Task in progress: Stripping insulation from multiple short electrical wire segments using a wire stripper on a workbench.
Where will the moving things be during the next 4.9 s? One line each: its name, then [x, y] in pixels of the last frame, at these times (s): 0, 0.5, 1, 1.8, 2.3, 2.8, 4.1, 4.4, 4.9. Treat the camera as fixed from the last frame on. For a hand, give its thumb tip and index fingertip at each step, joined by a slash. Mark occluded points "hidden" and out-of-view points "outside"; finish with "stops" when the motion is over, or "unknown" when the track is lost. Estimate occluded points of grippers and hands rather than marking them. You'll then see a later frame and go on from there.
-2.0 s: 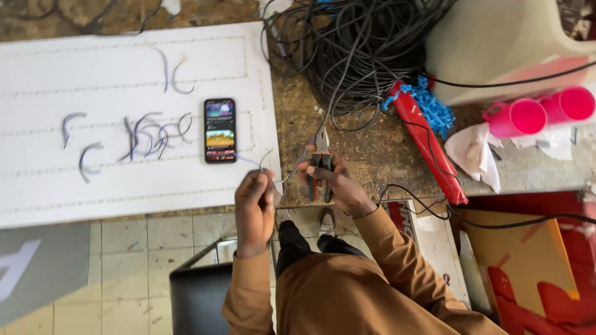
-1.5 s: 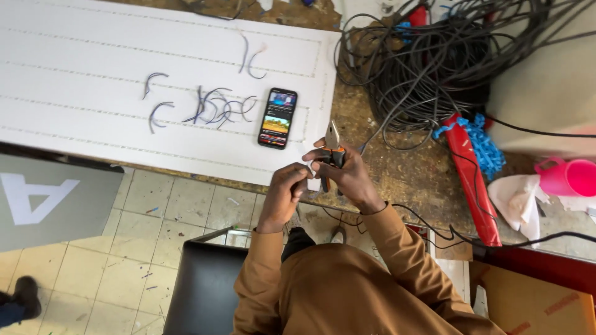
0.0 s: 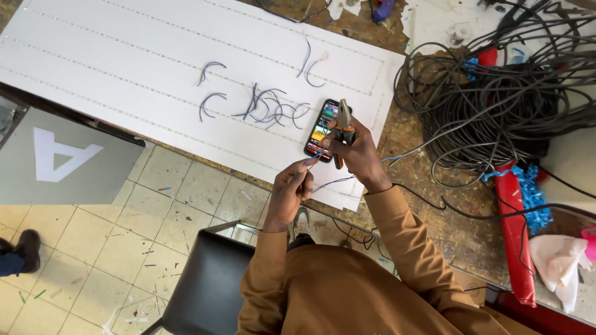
orange and black pliers: [345, 130] [326, 106] [325, 122] [300, 140] [298, 144] [304, 144] [303, 144] [297, 118] [294, 117]
black cable with exposed inner wires: [396, 159] [389, 145] [386, 137] [386, 134] [388, 133] [388, 135] [376, 134] stops
short blue wire piece: hidden hidden hidden hidden hidden hidden [318, 128] [320, 105] [287, 97]
left hand: [301, 169]/[314, 160] [302, 164]/[312, 162] [282, 153]/[284, 143] [291, 145]/[279, 125] [290, 145]/[282, 129] [295, 143]/[288, 125] [286, 145]/[283, 137] [292, 153]/[290, 145] [287, 150]/[285, 142]
right hand: [322, 143]/[328, 127] [307, 122]/[311, 107] [318, 132]/[311, 115] [306, 152]/[298, 137] [302, 155]/[295, 141] [309, 154]/[305, 141] [312, 149]/[307, 138] [301, 127]/[298, 114] [311, 122]/[301, 112]

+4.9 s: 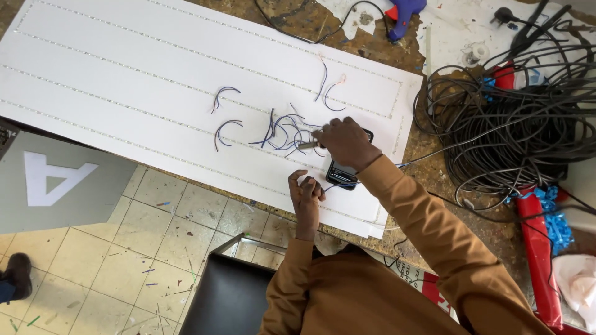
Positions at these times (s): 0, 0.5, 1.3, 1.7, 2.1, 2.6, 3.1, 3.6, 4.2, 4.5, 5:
orange and black pliers: [315, 144] [312, 157] [320, 177] [356, 160] [379, 172] [405, 196] [457, 189] [493, 181] [505, 172] [495, 168] [461, 173]
black cable with exposed inner wires: [405, 165] [405, 168] [406, 164] [413, 161] [420, 175] [439, 188] [438, 180] [464, 170] [500, 164] [478, 177] [450, 185]
short blue wire piece: [307, 124] [310, 110] hidden hidden hidden hidden hidden hidden hidden hidden hidden
left hand: [310, 180]/[307, 172] [310, 179]/[306, 165] [308, 159]/[315, 161] [301, 155]/[306, 152] [337, 175]/[339, 168] [376, 192]/[381, 185] [399, 197]/[408, 203] [407, 205]/[416, 208] [427, 206]/[434, 210] [412, 204]/[421, 211] [390, 190]/[402, 192]
right hand: [332, 149]/[321, 139] [326, 157]/[310, 151] [339, 174]/[321, 160] [356, 171]/[351, 155] [358, 180]/[362, 170] [374, 205]/[380, 191] [428, 186]/[437, 177] [460, 175]/[475, 169] [476, 167]/[488, 162] [469, 164]/[476, 159] [451, 169]/[453, 154]

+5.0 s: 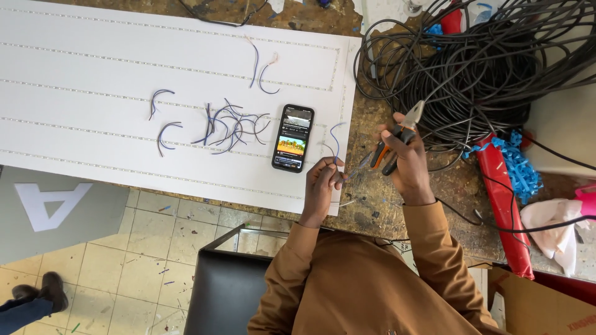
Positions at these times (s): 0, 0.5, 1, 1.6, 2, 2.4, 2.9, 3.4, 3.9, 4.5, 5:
orange and black pliers: [399, 136] [375, 149] [359, 157] [349, 157] [340, 156] [336, 158] [326, 149] [296, 171] [335, 142] [325, 135] [271, 154]
black cable with exposed inner wires: [372, 154] [362, 151] [367, 144] [371, 141] [370, 141] [367, 138] [355, 142] stops
small bunch of blue and grey wire pieces: hidden hidden hidden hidden hidden hidden [314, 121] [265, 150] [248, 152] [253, 122] [241, 154]
left hand: [333, 166]/[345, 167] [328, 149]/[338, 139] [342, 150]/[350, 135] [338, 153]/[336, 127] [329, 157]/[329, 132] [329, 161]/[327, 139] [301, 161]/[295, 134] [268, 150]/[280, 161] [247, 150]/[257, 149] [254, 127]/[260, 128] [245, 152]/[249, 156]
right hand: [386, 134]/[391, 117] [357, 152]/[358, 143] [358, 171]/[361, 148] [350, 167]/[351, 149] [348, 169]/[342, 155] [347, 161]/[337, 155] [337, 154]/[325, 146] [304, 179]/[297, 173] [324, 152]/[323, 142] [310, 137]/[312, 129] [249, 147]/[263, 143]

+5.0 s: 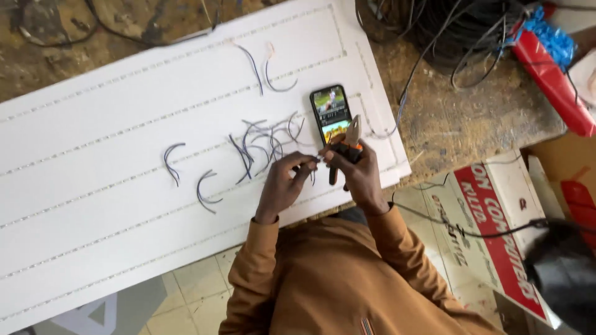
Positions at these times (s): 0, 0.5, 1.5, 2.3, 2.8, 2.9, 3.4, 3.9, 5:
orange and black pliers: [348, 149] [329, 120] [362, 113] [377, 117] [363, 114] [370, 107] [392, 100] [366, 134] [364, 162]
small bunch of blue and grey wire pieces: [314, 165] [280, 154] [326, 117] hidden hidden hidden hidden hidden hidden
short grey wire piece: hidden hidden hidden [351, 122] [337, 124] [338, 120] [331, 128] [364, 136] [356, 177]
left hand: [316, 160]/[320, 162] [272, 151]/[279, 145] [318, 124]/[326, 118] [256, 132]/[262, 120] [332, 132]/[339, 126] [330, 131]/[337, 126] [327, 128]/[333, 125] [364, 140]/[362, 136] [361, 172]/[365, 170]
right hand: [322, 154]/[330, 142] [313, 132]/[314, 111] [336, 118]/[338, 100] [346, 124]/[356, 109] [335, 126]/[336, 110] [340, 122]/[341, 104] [383, 92]/[377, 79] [338, 145]/[338, 118] [340, 158]/[354, 136]

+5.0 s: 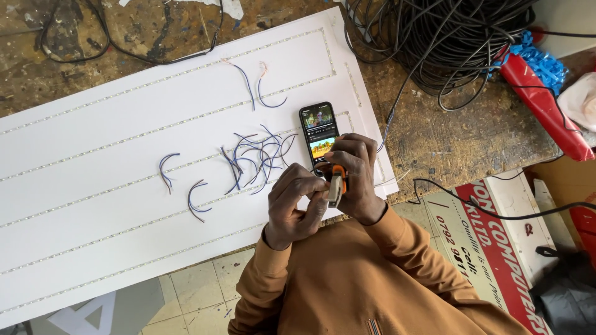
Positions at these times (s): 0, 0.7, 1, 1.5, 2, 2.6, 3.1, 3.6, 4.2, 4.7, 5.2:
orange and black pliers: [337, 179] [334, 149] [333, 137] [352, 126] [375, 121] [404, 128] [442, 123] [447, 130] [445, 126] [405, 132] [365, 142]
short grey wire piece: [326, 193] [310, 141] [303, 140] [239, 105] [257, 106] [401, 125] [443, 127] [453, 125] [388, 73] [363, 100] [351, 130]
left hand: [327, 188]/[330, 187] [298, 146]/[304, 132] [295, 144]/[313, 146] [258, 107]/[272, 124] [276, 112]/[287, 121] [407, 127]/[402, 115] [444, 137]/[459, 128] [458, 123]/[469, 126] [395, 88]/[411, 89] [374, 117]/[394, 127] [352, 137]/[357, 132]
right hand: [315, 174]/[328, 154] [317, 148]/[317, 143] [312, 149]/[311, 137] [339, 118]/[348, 108] [355, 131]/[361, 95] [374, 138]/[386, 93] [420, 123]/[437, 91] [428, 130]/[439, 92] [431, 124]/[433, 110] [381, 132]/[390, 110] [351, 141]/[352, 122]

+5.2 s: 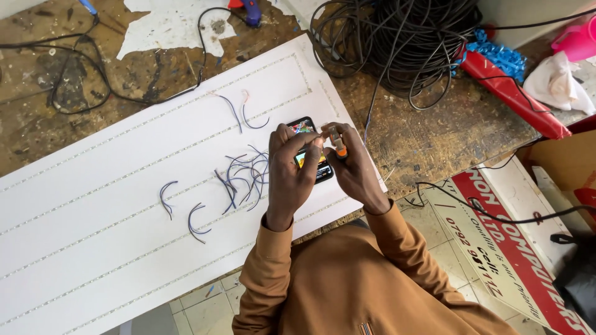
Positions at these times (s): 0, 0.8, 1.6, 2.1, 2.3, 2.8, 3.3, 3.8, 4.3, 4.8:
orange and black pliers: [338, 146] [336, 147] [341, 142] [322, 147] [325, 145] [349, 132] [367, 138] [348, 147] [286, 166] [278, 177]
short grey wire piece: [321, 136] [337, 139] [319, 127] [296, 129] [310, 127] [292, 119] [279, 120] [253, 143] [211, 174] [209, 169]
left hand: [319, 140]/[324, 136] [330, 155]/[323, 161] [316, 127]/[324, 128] [292, 134]/[303, 133] [298, 128]/[307, 136] [295, 121]/[308, 130] [279, 127]/[294, 123] [255, 149]/[266, 148] [206, 179]/[210, 178] [205, 174]/[208, 173]
right hand: [326, 147]/[323, 129] [329, 161]/[319, 133] [325, 148]/[321, 137] [314, 159]/[306, 142] [317, 158]/[313, 147] [329, 135]/[338, 121] [369, 132]/[361, 118] [342, 134]/[333, 130] [275, 163]/[271, 156] [262, 176]/[260, 170]

